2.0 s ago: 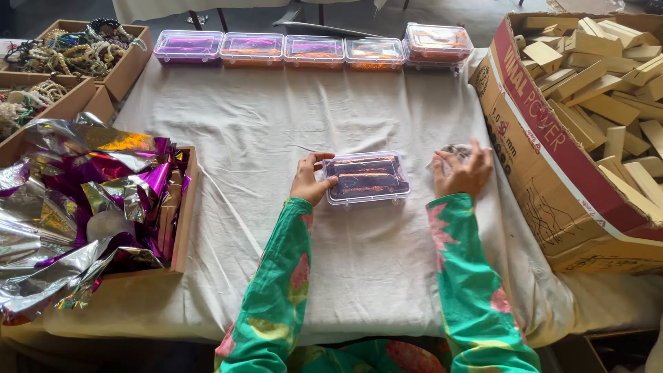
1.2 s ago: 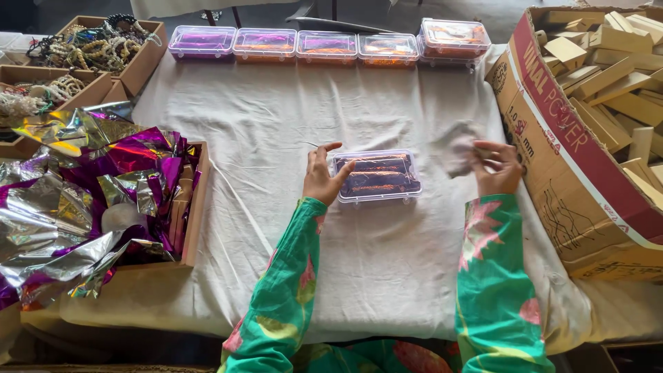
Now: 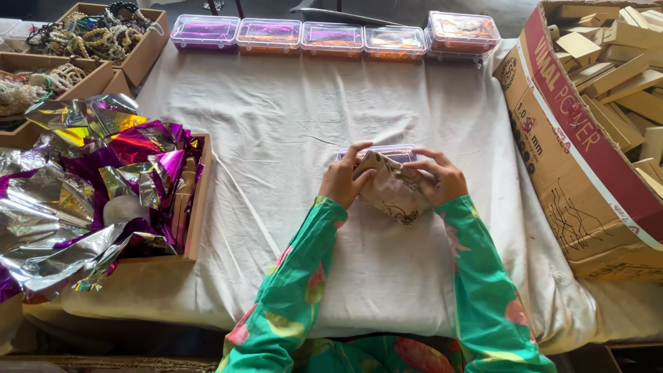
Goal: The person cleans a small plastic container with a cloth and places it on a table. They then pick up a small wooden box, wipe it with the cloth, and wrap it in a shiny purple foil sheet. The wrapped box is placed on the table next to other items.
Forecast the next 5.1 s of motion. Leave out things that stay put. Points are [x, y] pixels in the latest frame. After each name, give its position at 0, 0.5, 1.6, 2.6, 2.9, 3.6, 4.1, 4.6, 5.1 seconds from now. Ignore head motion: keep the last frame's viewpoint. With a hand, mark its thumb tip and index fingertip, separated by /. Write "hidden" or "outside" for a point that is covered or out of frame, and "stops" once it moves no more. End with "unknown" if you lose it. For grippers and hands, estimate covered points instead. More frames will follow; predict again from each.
clear plastic container with dark foil-wrapped contents: [385, 157] [378, 173] [387, 177] [399, 176] [404, 172] [400, 170] [404, 164] [418, 167] [413, 164]
beige wiping cloth: [393, 188] [400, 195] [389, 173] [392, 177] [419, 161] [419, 160] [412, 156] [379, 175] [370, 173]
left hand: [374, 170]/[369, 142] [351, 164]/[347, 148] [356, 161]/[355, 152] [357, 159]/[351, 160] [384, 182]/[361, 152] [352, 152]/[381, 156] [379, 169]/[379, 161] [358, 158]/[372, 161] [342, 154]/[370, 161]
right hand: [408, 172]/[407, 162] [384, 197]/[374, 179] [375, 176]/[380, 148] [384, 190]/[383, 162] [406, 167]/[435, 135] [418, 160]/[435, 129] [415, 164]/[411, 137] [384, 179]/[382, 154] [370, 184]/[373, 155]

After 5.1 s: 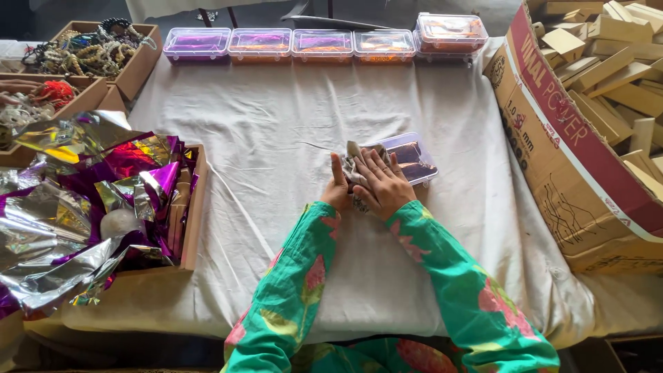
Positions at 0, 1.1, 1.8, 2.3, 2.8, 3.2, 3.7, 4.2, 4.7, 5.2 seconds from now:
clear plastic container with dark foil-wrapped contents: [398, 163] [385, 155] [379, 160] [378, 160] [386, 164] [371, 155] [372, 154] [383, 164] [379, 164] [384, 167]
beige wiping cloth: [358, 174] [412, 148] [401, 147] [376, 169] [419, 164] [396, 146] [407, 150] [429, 156] [398, 160] [370, 166]
left hand: [332, 156]/[361, 162] [372, 181]/[362, 142] [350, 157]/[350, 164] [342, 150]/[343, 156] [384, 184]/[363, 133] [376, 173]/[346, 148] [372, 170]/[341, 146] [345, 185]/[359, 166] [367, 200]/[340, 141] [367, 201]/[341, 143]
right hand: [359, 184]/[361, 156] [423, 141]/[419, 128] [392, 157]/[395, 140] [374, 184]/[376, 156] [394, 185]/[408, 150] [400, 161]/[396, 140] [408, 155]/[408, 139] [442, 142]/[444, 145] [383, 175]/[382, 155] [359, 169]/[383, 130]

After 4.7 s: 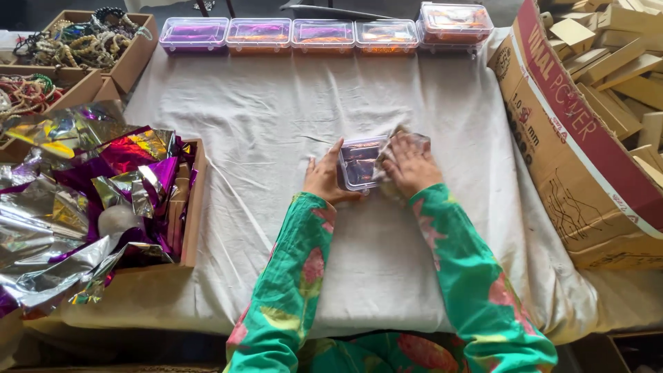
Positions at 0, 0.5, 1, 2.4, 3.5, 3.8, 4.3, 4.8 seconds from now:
clear plastic container with dark foil-wrapped contents: [377, 162] [380, 165] [379, 166] [375, 151] [378, 25] [375, 18] [379, 16] [385, 18]
beige wiping cloth: [396, 157] [368, 163] [377, 160] [481, 166] stops
left hand: [364, 198]/[338, 137] [364, 199]/[339, 140] [364, 201]/[340, 141] [365, 170]/[333, 137] [384, 173]/[372, 141] [385, 174]/[375, 144] stops
right hand: [380, 172]/[380, 152] [356, 166]/[381, 127] [377, 185]/[365, 155] [397, 170]/[393, 144] [387, 50]/[389, 31] [360, 61]/[359, 30] [364, 62]/[365, 24] [344, 83]/[358, 35]

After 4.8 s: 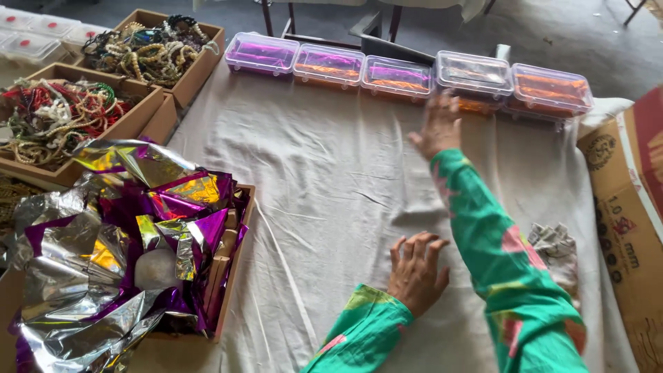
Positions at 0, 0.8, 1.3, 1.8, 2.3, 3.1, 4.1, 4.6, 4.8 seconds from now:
beige wiping cloth: [555, 257] [518, 228] [406, 241] [422, 251] [416, 244] [411, 243] [500, 238] [460, 240] [444, 230]
small wooden box: hidden hidden hidden hidden hidden outside [476, 335] stops
left hand: [448, 272]/[445, 240] [453, 255]/[436, 220] [416, 240]/[404, 231] [433, 251]/[412, 230] [427, 246]/[408, 234] [418, 241]/[396, 224] [453, 271]/[443, 246] [448, 261]/[443, 238] [411, 225]/[408, 220]
right hand: [407, 136]/[435, 90] [529, 251]/[528, 226] [577, 329]/[613, 303] outside outside outside [529, 233]/[527, 228] [467, 259]/[467, 237] [499, 240]/[496, 224]

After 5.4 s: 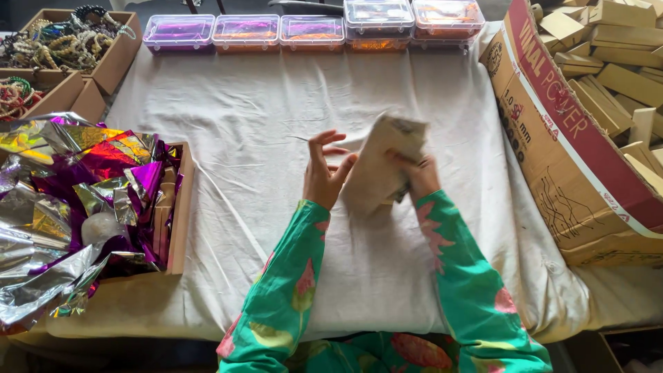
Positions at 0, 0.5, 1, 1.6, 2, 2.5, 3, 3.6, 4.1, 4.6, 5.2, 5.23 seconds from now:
beige wiping cloth: [381, 163] [430, 141] [363, 162] [363, 168] [362, 167] [360, 172] [355, 174] [383, 170] [386, 170] [361, 176] [376, 170] [383, 167]
small wooden box: [367, 185] [368, 177] [343, 178] [347, 179] [346, 172] [350, 175] [344, 180] [360, 174] [366, 180] [352, 184] [360, 181] [362, 180]
left hand: [356, 155]/[336, 131] [362, 188]/[351, 174] [358, 182]/[343, 159] [357, 184]/[348, 149] [355, 182]/[346, 149] [355, 181]/[345, 148] [355, 182]/[344, 147] [358, 181]/[346, 147] [361, 193]/[353, 174] stops
right hand: [392, 158]/[392, 146] [430, 141]/[442, 125] [360, 180]/[352, 160] [379, 178]/[358, 163] [378, 172]/[360, 163] [374, 181]/[359, 164] [367, 181]/[353, 169] [385, 172]/[374, 162] [390, 168]/[383, 159] [376, 179]/[365, 170] [379, 174]/[372, 167] [384, 171]/[376, 165]

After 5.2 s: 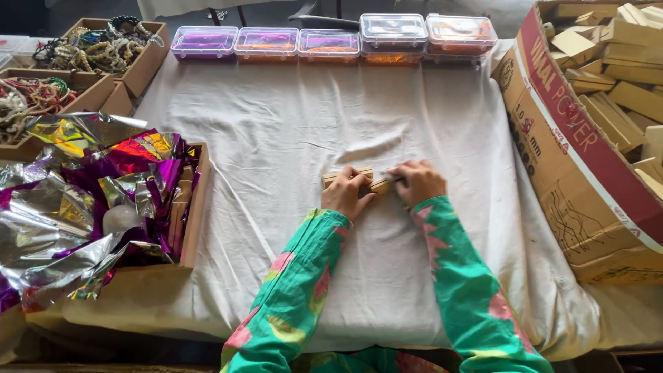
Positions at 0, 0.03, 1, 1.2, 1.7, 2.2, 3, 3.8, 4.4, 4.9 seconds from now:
beige wiping cloth: [392, 178] [398, 176] [387, 171] [389, 177] [397, 172] [371, 179] [387, 173] [402, 170] [386, 179] [376, 191]
small wooden box: [376, 188] [378, 186] [370, 179] [370, 179] [375, 179] [363, 182] [371, 179] [378, 176] [374, 183] [393, 172]
left hand: [373, 197]/[368, 184] [373, 196]/[368, 183] [373, 189]/[357, 167] [371, 189]/[358, 167] [371, 189]/[357, 166] [370, 190]/[359, 166] [371, 190]/[358, 166] [371, 189]/[360, 165] [371, 194]/[366, 183] [377, 193]/[366, 177]
right hand: [394, 182]/[388, 175] [399, 180]/[392, 173] [396, 178]/[388, 165] [387, 181]/[379, 173] [403, 177]/[395, 166] [387, 187]/[378, 176] [395, 179]/[386, 168] [409, 173]/[399, 160] [397, 178]/[386, 167] [379, 190]/[374, 185]

